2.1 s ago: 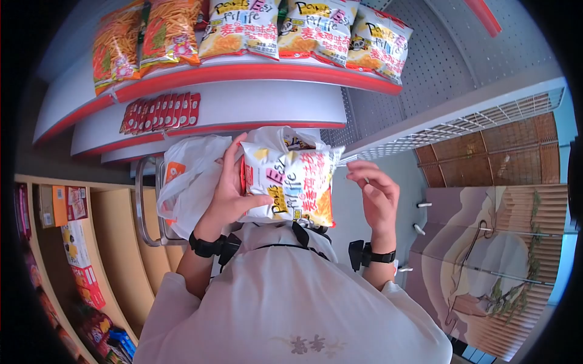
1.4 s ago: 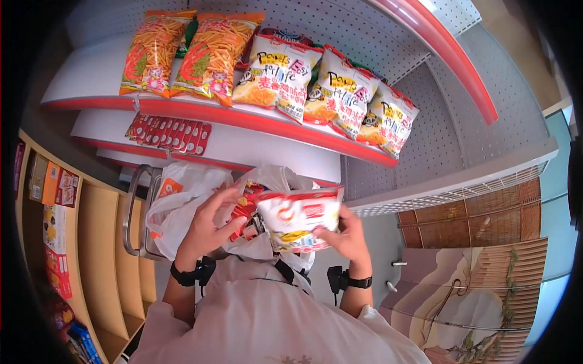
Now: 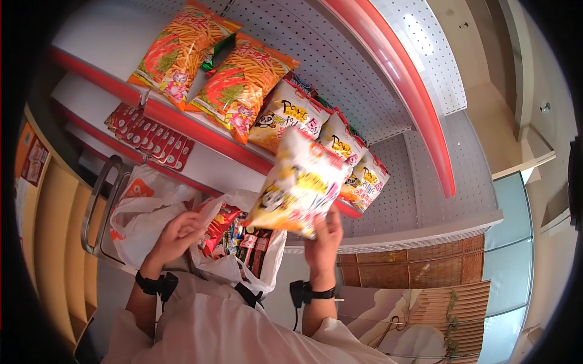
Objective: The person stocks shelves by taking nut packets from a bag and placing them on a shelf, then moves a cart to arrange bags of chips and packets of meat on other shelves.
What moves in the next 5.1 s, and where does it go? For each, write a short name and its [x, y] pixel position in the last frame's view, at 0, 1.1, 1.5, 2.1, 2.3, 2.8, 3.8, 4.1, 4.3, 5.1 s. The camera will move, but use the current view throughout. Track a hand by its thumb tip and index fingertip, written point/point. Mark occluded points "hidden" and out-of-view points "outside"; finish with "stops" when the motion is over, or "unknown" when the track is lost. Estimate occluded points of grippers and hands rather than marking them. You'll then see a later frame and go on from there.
white panda snack bag: [297, 184] [316, 100] stops
red chip bag: [219, 227] [219, 227] [219, 227] [214, 231] [204, 233] [227, 269] [342, 236] [399, 161] [389, 131] [363, 116]
white plastic bag of snacks: [239, 242] [239, 242] [239, 242] [233, 254] [230, 253] [242, 245] stops
left hand: [202, 235]/[202, 218] [162, 280]/[161, 283] [170, 279]/[165, 276] [216, 260]/[213, 231] [201, 240]/[195, 214] [206, 290]/[210, 260] [244, 275]/[247, 265] [214, 270]/[215, 260] [201, 266]/[202, 257] [193, 264]/[193, 255]
right hand: [318, 214]/[323, 199] [346, 131]/[345, 124] [339, 170]/[343, 160] [244, 291]/[245, 287] [248, 290]/[249, 287] [238, 279]/[244, 256] [329, 258]/[351, 237] [401, 193]/[422, 176] [397, 151]/[413, 132] [374, 117]/[379, 105]

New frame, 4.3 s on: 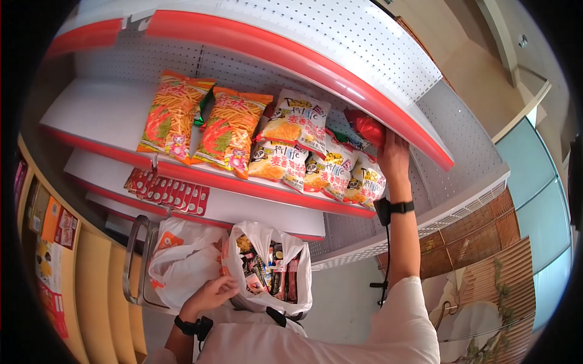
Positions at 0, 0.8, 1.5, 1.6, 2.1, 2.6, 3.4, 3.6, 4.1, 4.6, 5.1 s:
red chip bag: [367, 128] [343, 123] hidden hidden hidden hidden hidden hidden hidden [348, 120] [348, 120]
first bunch of black meat packets: hidden hidden hidden hidden [250, 278] [243, 291] [252, 305] [268, 335] outside outside outside
second bunch of black meat packets: [286, 279] [286, 279] [286, 279] [286, 279] [286, 279] [286, 279] [289, 298] [290, 302] [291, 311] [276, 313] [261, 315]
white plastic bag of snacks: [268, 268] [268, 268] [268, 268] [268, 271] [263, 280] [258, 287] [262, 284] stops
left hand: [236, 291]/[235, 284] [227, 290]/[227, 283] [263, 294]/[264, 285] [271, 295]/[270, 286] [240, 288]/[235, 264] [232, 289]/[235, 275] [234, 315]/[239, 309] [224, 347]/[227, 347] outside outside outside
right hand: [385, 144]/[391, 121] [356, 120]/[357, 107] [287, 290]/[287, 288] [276, 314]/[276, 313] [265, 307]/[271, 292] [249, 312]/[257, 297] [270, 298]/[293, 289] [270, 299]/[282, 289] [272, 305]/[285, 295] [254, 305]/[265, 294] [258, 296]/[259, 288]

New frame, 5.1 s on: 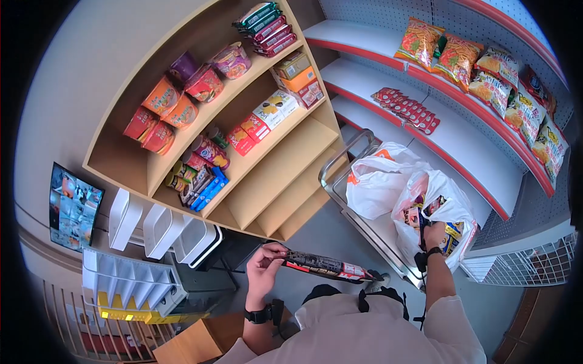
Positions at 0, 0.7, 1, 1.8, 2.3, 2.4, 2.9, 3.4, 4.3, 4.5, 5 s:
first bunch of black meat packets: [326, 267] [253, 180] [222, 163] [242, 157] [248, 149] [252, 144] [275, 136] [263, 137] [255, 93] [262, 94] [264, 91]
second bunch of black meat packets: [426, 227] [419, 229] [305, 168] [269, 131] [229, 100] [234, 94] [264, 63] [256, 77] [263, 92] [276, 87] [288, 88]
left hand: [282, 260]/[278, 259] [243, 183]/[238, 180] [239, 173]/[234, 168] [253, 161]/[254, 157] [252, 168]/[253, 166] [254, 165]/[256, 165] [275, 161]/[294, 163] [277, 168]/[287, 170] [263, 113]/[257, 96] [265, 114]/[260, 100] [272, 114]/[254, 101]
right hand: [431, 227]/[437, 221] [433, 247]/[433, 242] [337, 217]/[351, 198] [321, 162]/[313, 165] [298, 176]/[285, 174] [302, 175]/[287, 173] [314, 171]/[304, 164] [306, 163]/[299, 155] [309, 153]/[313, 143] [320, 157]/[325, 145] [331, 156]/[335, 146]

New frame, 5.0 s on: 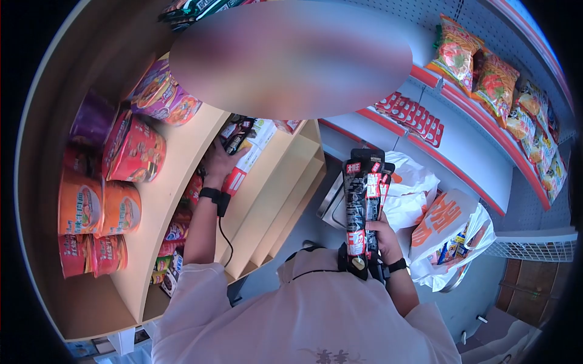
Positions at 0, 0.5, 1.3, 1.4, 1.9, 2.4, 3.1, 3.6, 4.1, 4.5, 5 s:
first bunch of black meat packets: [236, 136] [210, 155] [210, 155] [210, 155] [210, 155] [237, 147] [228, 147] [222, 143] [262, 239] [183, 357] [109, 343]
second bunch of black meat packets: [363, 211] [298, 189] [297, 209] [307, 210] [338, 213] [341, 209] [342, 208] [343, 213] [340, 219] [286, 272] [185, 311]
left hand: [245, 153]/[212, 135] [293, 223]/[281, 193] [235, 212]/[209, 181] [222, 199]/[202, 168] [212, 159]/[203, 135] [229, 165]/[213, 135] [221, 169]/[210, 134] [219, 165]/[207, 137] [272, 260]/[249, 225] [232, 344]/[203, 330] [114, 310]/[116, 304]
right hand: [365, 225]/[361, 203] [288, 207]/[296, 181] [289, 210]/[288, 203] [301, 209]/[300, 203] [333, 211]/[330, 206] [337, 207]/[335, 204] [337, 206]/[335, 204] [339, 212]/[337, 208] [344, 216]/[332, 210] [306, 274]/[284, 268] [204, 332]/[187, 317]

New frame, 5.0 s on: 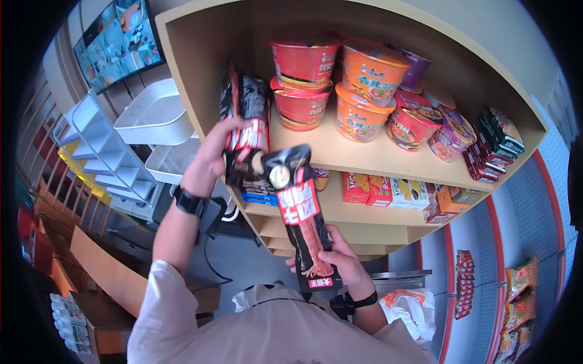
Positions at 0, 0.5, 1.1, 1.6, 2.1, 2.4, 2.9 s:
first bunch of black meat packets: [246, 127] [237, 107] [214, 116] [236, 116] [256, 117] stops
second bunch of black meat packets: [303, 220] [279, 188] [271, 129] [249, 110] [253, 103] stops
left hand: [248, 125]/[255, 127] [248, 83]/[257, 96] [249, 162]/[216, 112] [239, 143]/[207, 116] [225, 143]/[214, 113] [245, 212]/[229, 182] outside/[312, 362]
right hand: [320, 254]/[312, 227] [282, 238]/[280, 194] [247, 149]/[259, 117] [239, 116]/[253, 99] [251, 159]/[265, 130] [284, 283]/[288, 266] outside

